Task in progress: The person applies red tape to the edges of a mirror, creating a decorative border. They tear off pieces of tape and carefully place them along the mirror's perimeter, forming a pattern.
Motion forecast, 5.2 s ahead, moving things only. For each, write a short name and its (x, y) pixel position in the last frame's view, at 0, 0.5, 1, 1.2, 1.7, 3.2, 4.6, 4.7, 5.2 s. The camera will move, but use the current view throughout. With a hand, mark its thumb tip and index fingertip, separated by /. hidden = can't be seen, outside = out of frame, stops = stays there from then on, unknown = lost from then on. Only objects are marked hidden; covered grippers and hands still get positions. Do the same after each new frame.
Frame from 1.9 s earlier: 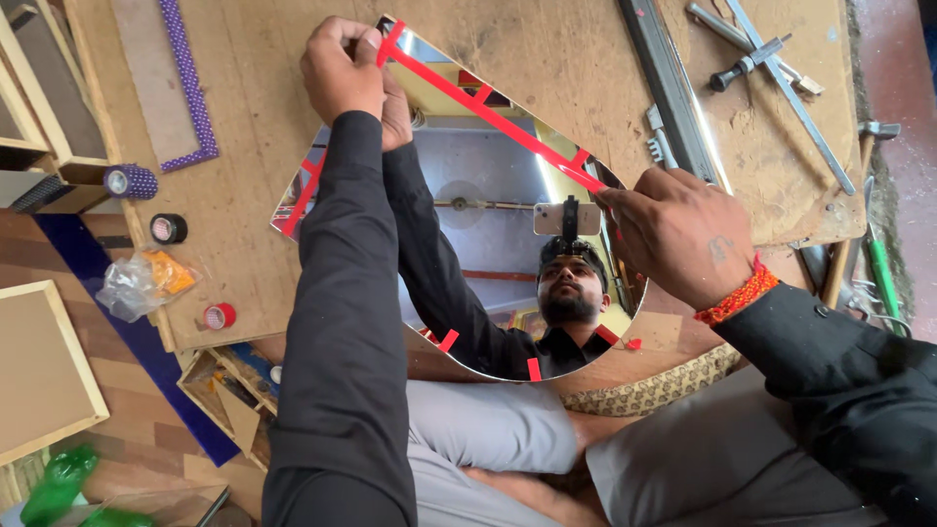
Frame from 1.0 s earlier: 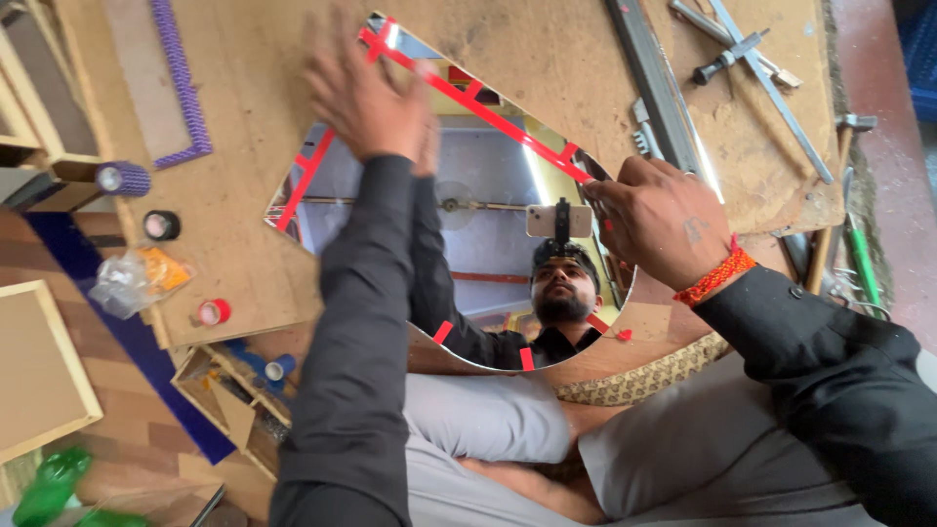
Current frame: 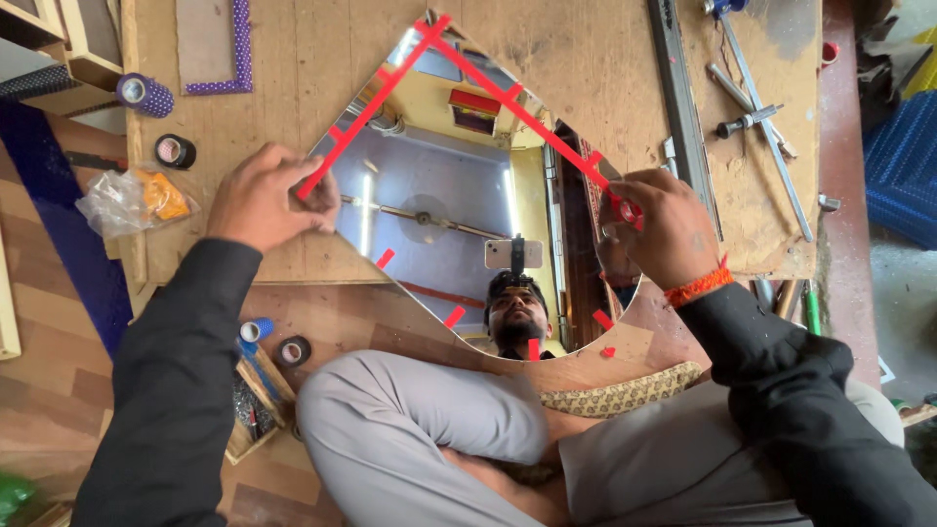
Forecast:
arched mirror with red tape border: (468, 202) (457, 187) (480, 182) (480, 182) (480, 182) (480, 182) (424, 164) (443, 166) (465, 181)
narrow red tape roll: (630, 214) (576, 106) (587, 103) (590, 103) hidden hidden (611, 125) (615, 85) (611, 37)
left hand: (322, 224)/(317, 162) (373, 295)/(324, 244) (521, 97)/(511, 67) (526, 86)/(519, 48) (544, 87)/(530, 29) (620, 130)/(638, 43) (363, 89)/(332, 79) (361, 108)/(325, 102) (470, 81)/(461, 54)
right hand: (617, 228)/(613, 187) (574, 117)/(556, 102) (582, 112)/(579, 96) (595, 105)/(593, 90) (677, 116)/(676, 110) (669, 237)/(685, 240) (622, 113)/(622, 111) (624, 70)/(624, 70) (603, 35)/(612, 24)

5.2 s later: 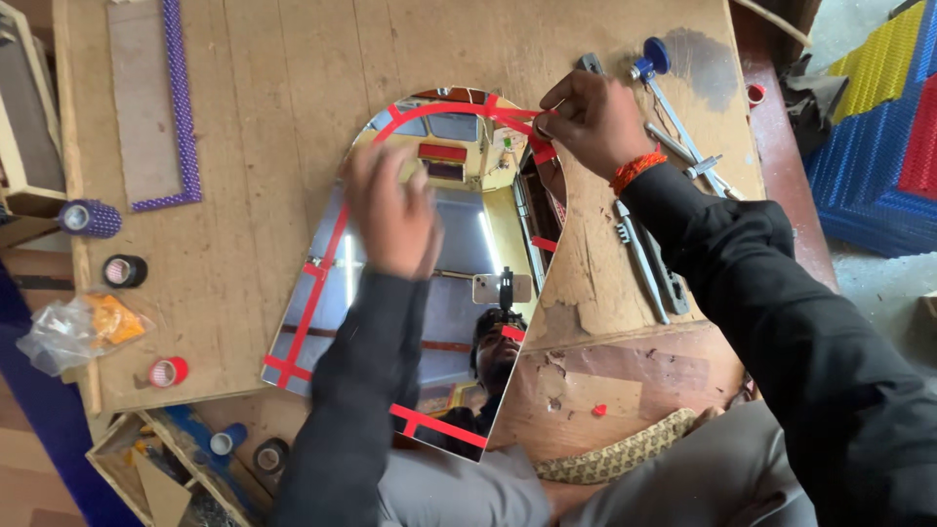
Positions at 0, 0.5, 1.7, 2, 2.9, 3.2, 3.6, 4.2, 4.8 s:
arched mirror with red tape border: (427, 271) (427, 271) (427, 271) (427, 271) (441, 255) stops
narrow red tape roll: (553, 117) (579, 138) (595, 245) (590, 242) (519, 147) (529, 141) (570, 173) (609, 268) (743, 519)
left hand: (418, 175)/(404, 153) (491, 103)/(452, 46) (548, 151)/(529, 51) (526, 155)/(504, 73) (342, 256)/(313, 243) (431, 102)/(413, 66) (455, 100)/(413, 44) (474, 118)/(436, 51) outside
right hand: (544, 116)/(552, 105) (572, 135)/(574, 132) (582, 245)/(593, 239) (580, 239)/(585, 234) (518, 144)/(524, 133) (521, 143)/(525, 133) (557, 172)/(558, 168) (604, 273)/(606, 263) outside/(743, 479)

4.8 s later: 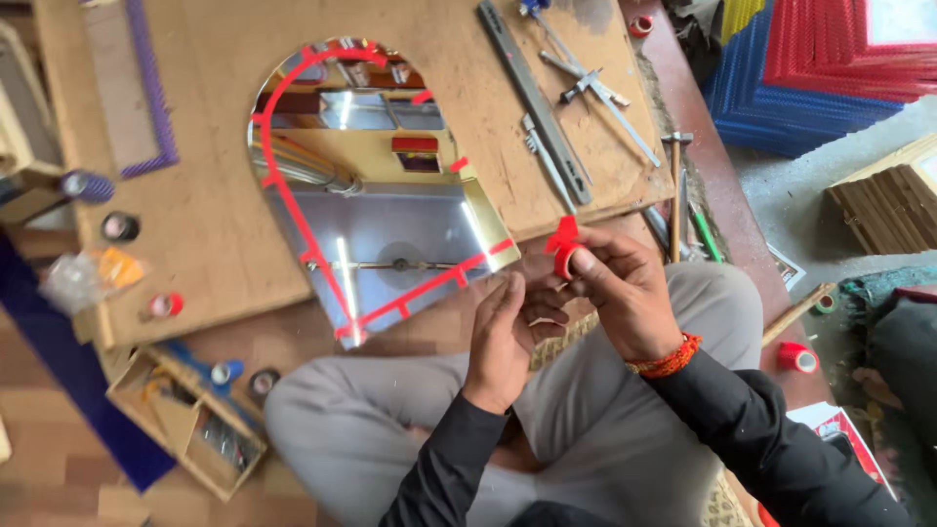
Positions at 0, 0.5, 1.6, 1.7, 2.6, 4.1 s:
narrow red tape roll: (568, 259) (656, 508) hidden hidden (525, 210) hidden
left hand: (515, 279)/(552, 282) (556, 501)/(626, 518) (398, 432)/(397, 419) (380, 398)/(374, 383) (377, 246)/(384, 237) (515, 205)/(510, 202)
right hand: (582, 259)/(568, 236) (673, 515)/(663, 498) unknown

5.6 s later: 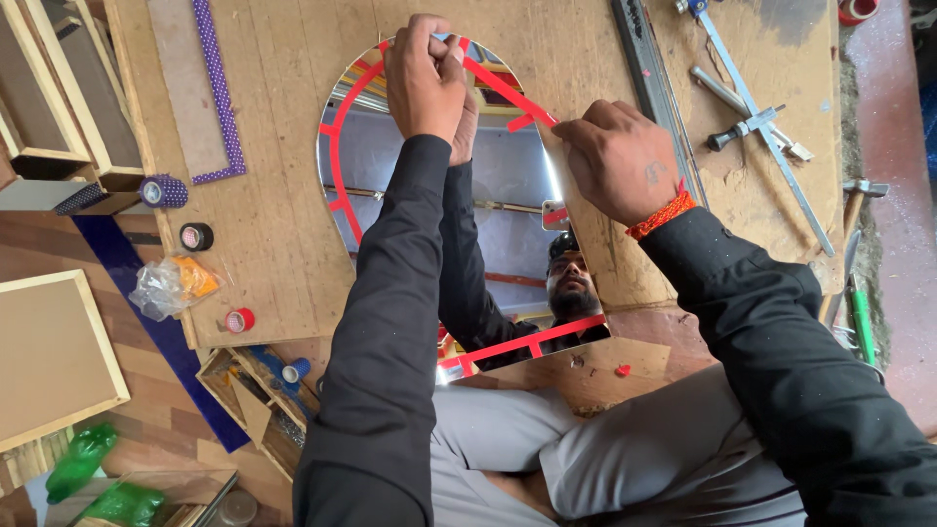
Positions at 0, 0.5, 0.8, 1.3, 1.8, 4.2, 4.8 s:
narrow red tape roll: hidden hidden (576, 170) (561, 230) (569, 237) hidden hidden
left hand: (457, 51)/(445, 25) (472, 54)/(447, 31) (483, 66)/(446, 30) stops
right hand: (572, 144)/(561, 133) (571, 146)/(563, 138) (560, 171)/(565, 168) (547, 226)/(563, 229) (549, 236)/(568, 237) (582, 385)/(574, 354) (595, 414)/(580, 385)

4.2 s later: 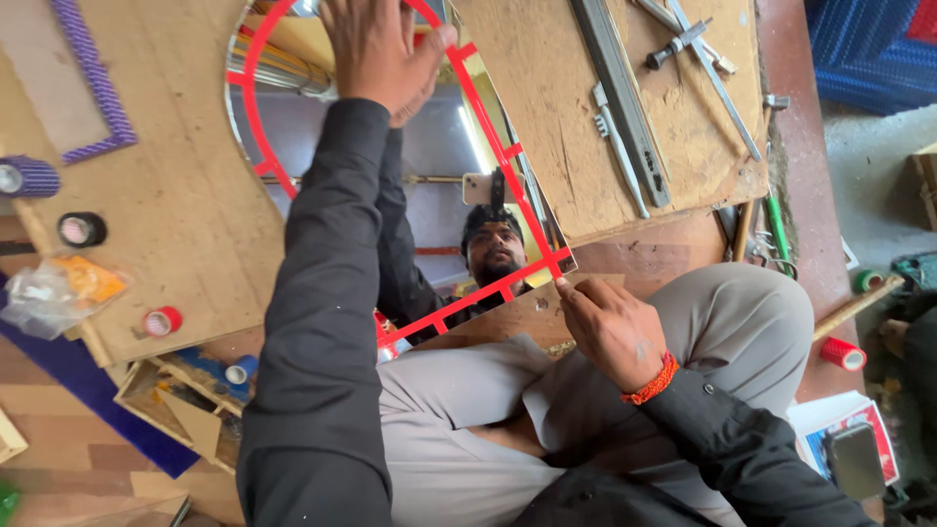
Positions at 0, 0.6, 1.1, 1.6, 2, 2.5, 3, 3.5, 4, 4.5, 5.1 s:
arched mirror with red tape border: (395, 154) (395, 154) (395, 154) (411, 161) (407, 155) (412, 158) (419, 157) (407, 144) (426, 122) (429, 127) (399, 298)
wide red tape roll: (162, 321) (162, 321) (162, 321) (162, 321) (162, 321) (162, 321) (162, 321) (162, 321) (162, 321) (162, 321) (419, 390)
right hand: (568, 309)/(557, 280) (585, 333)/(568, 307) (618, 296)/(607, 277) (590, 289)/(579, 252) (559, 307)/(546, 292) (537, 329)/(540, 312) (537, 324)/(542, 306) (529, 290)/(520, 260) outside (463, 64)/(439, 9) outside/(402, 489)

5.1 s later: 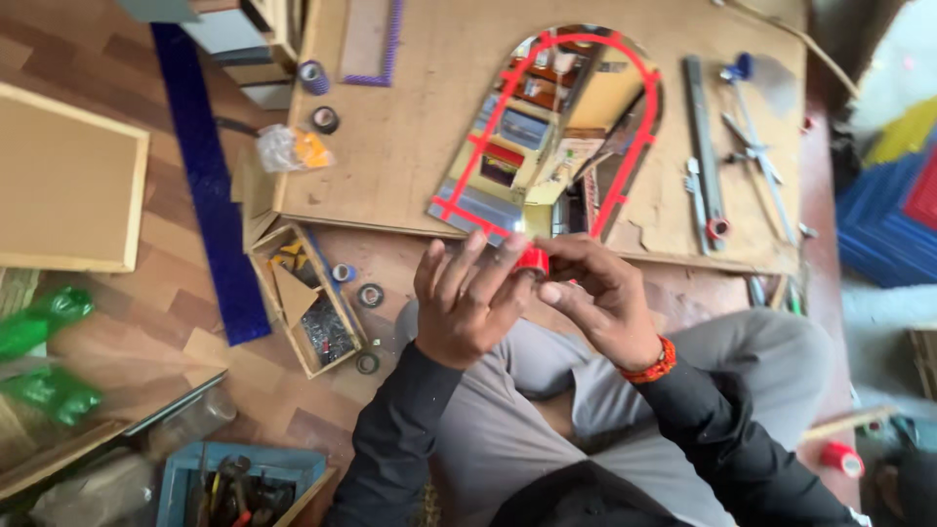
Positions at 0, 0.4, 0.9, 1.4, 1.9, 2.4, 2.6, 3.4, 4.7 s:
wide red tape roll: (531, 261) (617, 366) (636, 377) (625, 378) (628, 384) (569, 335) (571, 323) hidden hidden
left hand: (521, 271)/(521, 267) (615, 393)/(617, 364) (638, 404)/(629, 395) (629, 397)/(623, 394) (642, 409)/(626, 399) (552, 322)/(545, 322) (490, 270)/(484, 271) (430, 214)/(426, 217) (429, 212)/(424, 219)
right hand: (554, 291)/(549, 248) (649, 392)/(653, 353) (674, 405)/(672, 365) (669, 407)/(657, 365) (653, 390)/(626, 374) (576, 346)/(581, 332) (566, 324)/(572, 322) (600, 306)/(595, 294) (603, 306)/(593, 292)

